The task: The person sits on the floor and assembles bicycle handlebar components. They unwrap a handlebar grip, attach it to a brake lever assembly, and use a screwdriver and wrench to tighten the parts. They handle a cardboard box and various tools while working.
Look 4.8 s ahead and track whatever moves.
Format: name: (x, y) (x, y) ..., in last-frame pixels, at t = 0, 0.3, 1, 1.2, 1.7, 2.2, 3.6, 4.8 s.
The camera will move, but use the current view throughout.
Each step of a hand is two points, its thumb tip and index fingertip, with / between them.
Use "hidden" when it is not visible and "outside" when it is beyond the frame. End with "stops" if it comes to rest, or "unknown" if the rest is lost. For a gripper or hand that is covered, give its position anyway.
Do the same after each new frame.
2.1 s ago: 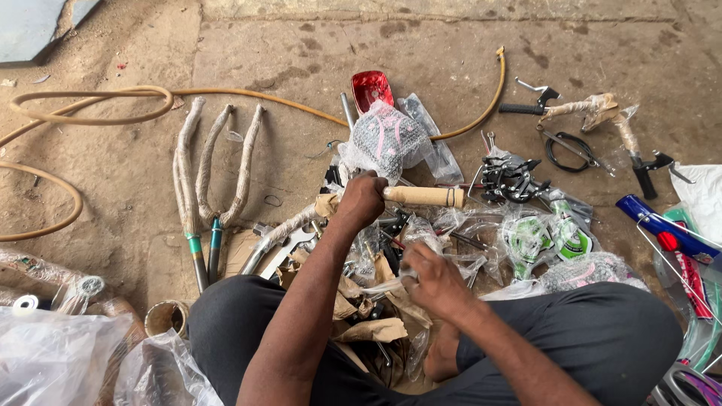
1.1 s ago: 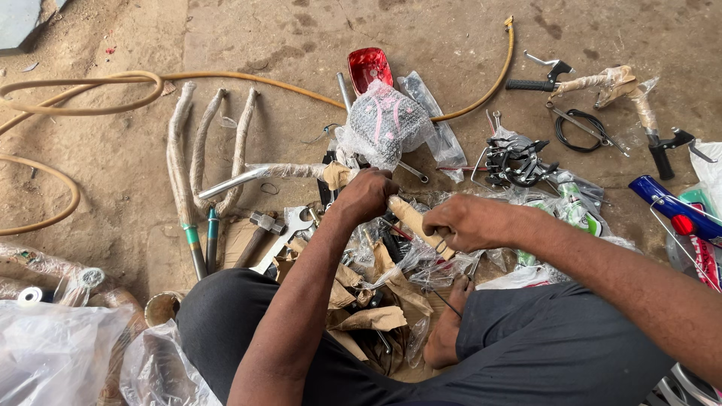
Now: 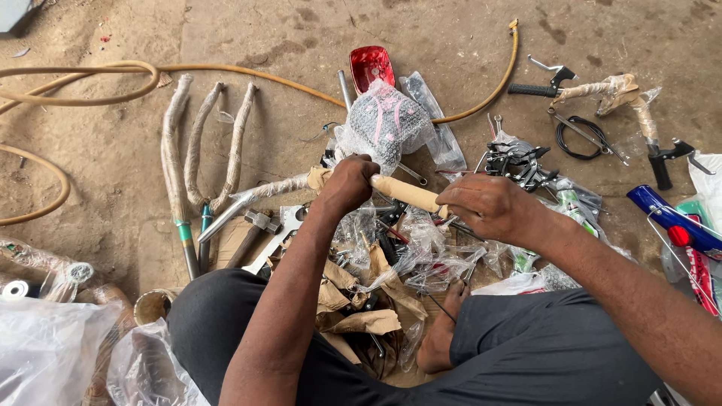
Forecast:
wrapped chrome handlebar with black ribbed stem: (329, 180) (336, 179) (339, 179) (322, 175) (328, 192) (337, 195) (340, 203) (336, 197)
brown paper wrapper: (408, 195) (404, 199) (412, 211) (389, 183) (414, 200) (429, 198) (424, 194) (378, 244)
left hand: (371, 179)/(376, 182) (381, 181)/(386, 188) (387, 187)/(390, 192) (358, 173)/(368, 168) (374, 186)/(383, 187) (380, 190)/(385, 192) (382, 206)/(392, 209) (385, 185)/(384, 186)
right hand: (448, 213)/(441, 200) (455, 224)/(438, 221) (458, 253)/(452, 246) (504, 346)/(489, 341) (447, 196)/(440, 199) (449, 209)/(450, 175) (450, 215)/(447, 208) (377, 228)/(374, 237)

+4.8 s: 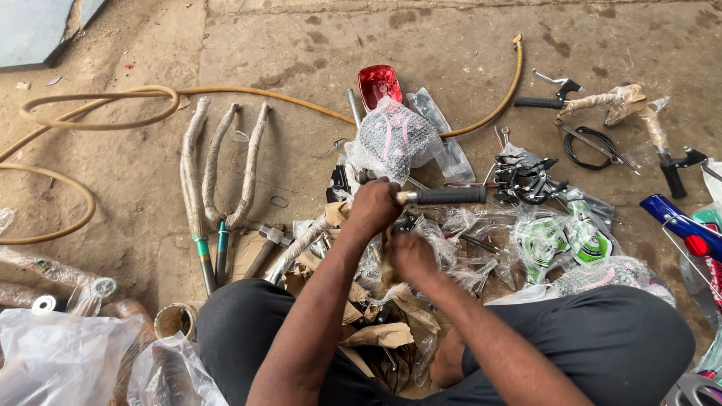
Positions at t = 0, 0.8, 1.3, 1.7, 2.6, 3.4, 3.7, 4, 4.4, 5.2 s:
wrapped chrome handlebar with black ribbed stem: (347, 211) (348, 205) (353, 207) (337, 196) (349, 186) (369, 178) (371, 166) (345, 127) (311, 100) (287, 112)
brown paper wrapper: (389, 257) (436, 203) (427, 197) (386, 271) (364, 302) stops
left hand: (395, 199)/(394, 200) (393, 209)/(400, 208) (402, 210)/(414, 199) (368, 189)/(378, 181) (389, 163)/(396, 159) (415, 199)/(425, 191) (367, 193)/(354, 187) (348, 129)/(361, 156) (311, 101)/(315, 109) (294, 102)/(299, 107)
right hand: (388, 241)/(385, 250) (480, 186)/(485, 195) (428, 182)/(419, 174) (377, 270)/(369, 247) (448, 170)/(445, 160) (430, 250)/(421, 239) (427, 265)/(417, 253) (386, 278)/(383, 255) (356, 287)/(368, 258) (341, 280)/(345, 269)

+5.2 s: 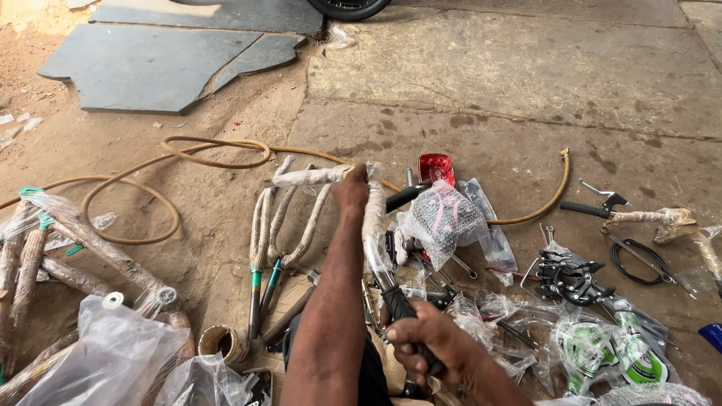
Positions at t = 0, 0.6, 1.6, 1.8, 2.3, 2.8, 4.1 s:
wrapped chrome handlebar with black ribbed stem: (363, 177) (411, 165) (376, 170) (366, 177) (376, 169) (377, 178) (432, 257)
left hand: (366, 171)/(369, 175) (426, 158)/(424, 161) (379, 168)/(376, 179) (372, 171)/(364, 186) (378, 158)/(375, 173) (381, 177)/(369, 192) (439, 233)/(441, 239)
right hand: (386, 330)/(389, 323) (448, 307)/(396, 274) (422, 345)/(380, 307) (390, 349)/(392, 328) (410, 363)/(385, 341) (413, 366)/(430, 334) (422, 341)/(409, 317)

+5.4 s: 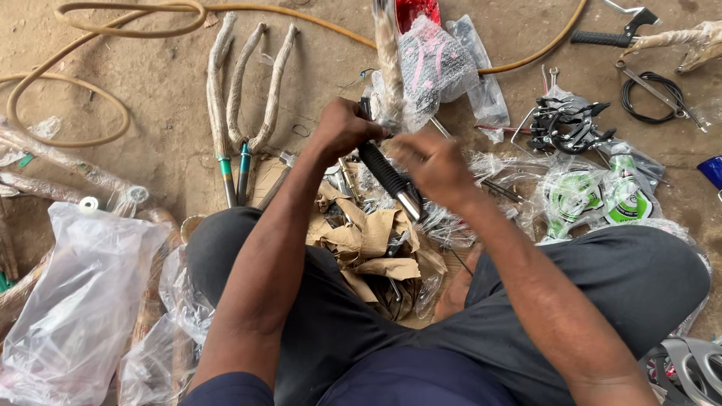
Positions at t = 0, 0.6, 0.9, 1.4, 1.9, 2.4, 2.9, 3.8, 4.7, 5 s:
wrapped chrome handlebar with black ribbed stem: (384, 122) (417, 134) (380, 133) (365, 115) (400, 129) (395, 123) (375, 110) (375, 122) (363, 134) (347, 129)
brown paper wrapper: (361, 233) (361, 233) (361, 233) (361, 233) (399, 230) (449, 138) stops
long strip of brown paper: hidden hidden hidden hidden hidden (468, 183) (490, 182) stops
L-shaped metal socket wrench: hidden hidden hidden hidden hidden hidden hidden (432, 142) (414, 174) (400, 167)
left hand: (383, 132)/(370, 132) (407, 157)/(392, 119) (397, 146)/(387, 136) (388, 119)/(381, 124) (423, 141)/(400, 143) (422, 132)/(383, 151) (400, 112)/(382, 128) (396, 130)/(381, 151) (389, 143)/(378, 153) (372, 135)/(363, 154)
right hand: (389, 152)/(393, 133) (403, 155)/(407, 152) (383, 158)/(393, 145) (424, 128)/(424, 124) (421, 244)/(420, 242) (427, 212)/(422, 200) (408, 240)/(407, 237) (448, 153)/(450, 143) (432, 190)/(446, 182) (435, 176)/(437, 172)

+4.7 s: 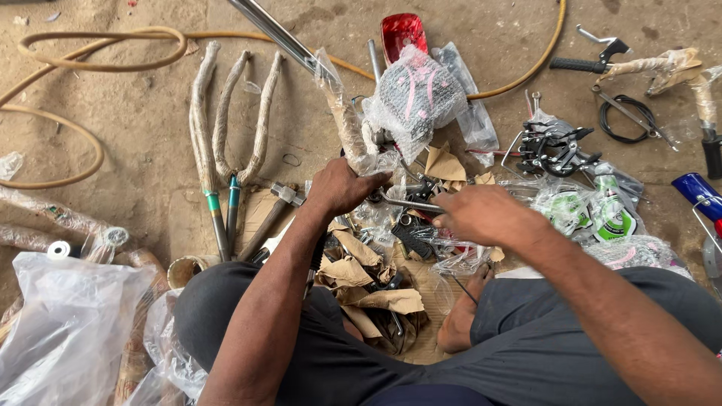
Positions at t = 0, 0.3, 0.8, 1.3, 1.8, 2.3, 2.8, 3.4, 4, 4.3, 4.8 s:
wrapped chrome handlebar with black ribbed stem: (361, 167) (344, 161) (338, 163) (338, 166) (340, 164) (320, 174) (329, 163) (353, 173) (333, 176) (336, 174) (334, 161)
L-shaped metal socket wrench: (414, 205) (398, 197) (392, 194) (390, 197) (391, 199) (373, 219) (370, 212) (387, 213) (382, 225) (386, 229) (376, 209)
left hand: (389, 176)/(376, 185) (370, 168)/(360, 185) (361, 169)/(355, 189) (359, 166)/(346, 181) (361, 170)/(349, 194) (344, 170)/(337, 193) (349, 163)/(345, 181) (376, 182)/(350, 195) (357, 177)/(344, 196) (360, 175)/(344, 197) (359, 161)/(352, 177)
right hand: (434, 221)/(446, 212) (436, 206)/(436, 201) (430, 195)/(413, 189) (416, 210)/(435, 206) (406, 211)/(419, 214) (393, 233)/(387, 220) (362, 223)/(370, 210) (381, 210)/(399, 212) (401, 238)/(402, 241) (401, 242)/(399, 238) (388, 239)/(390, 231)

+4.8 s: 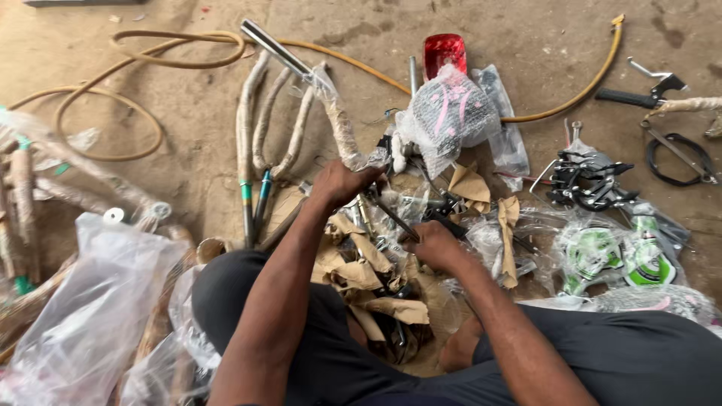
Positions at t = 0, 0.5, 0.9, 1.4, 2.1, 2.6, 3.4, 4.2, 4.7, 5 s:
wrapped chrome handlebar with black ribbed stem: (359, 167) (350, 149) (416, 196) (432, 204) (430, 226) (434, 234) (439, 238) (433, 230) (311, 133) (336, 147)
L-shaped metal socket wrench: (396, 219) (419, 223) hidden hidden hidden hidden hidden hidden hidden hidden
left hand: (382, 169)/(375, 184) (330, 123)/(360, 135) (410, 147)/(439, 189) (330, 183)/(367, 173) (325, 169)/(352, 163) (338, 165)/(360, 163) (340, 170)/(365, 168) (353, 155)/(352, 159) (262, 154)/(273, 155) (305, 174)/(312, 176)
right hand: (404, 250)/(407, 242) (421, 234)/(429, 214) (425, 233)/(454, 156) (423, 204)/(430, 190) (401, 255)/(408, 227) (397, 263)/(393, 260) (407, 260)/(415, 225) (421, 268)/(411, 274) (357, 186)/(360, 160) (368, 183)/(376, 160)

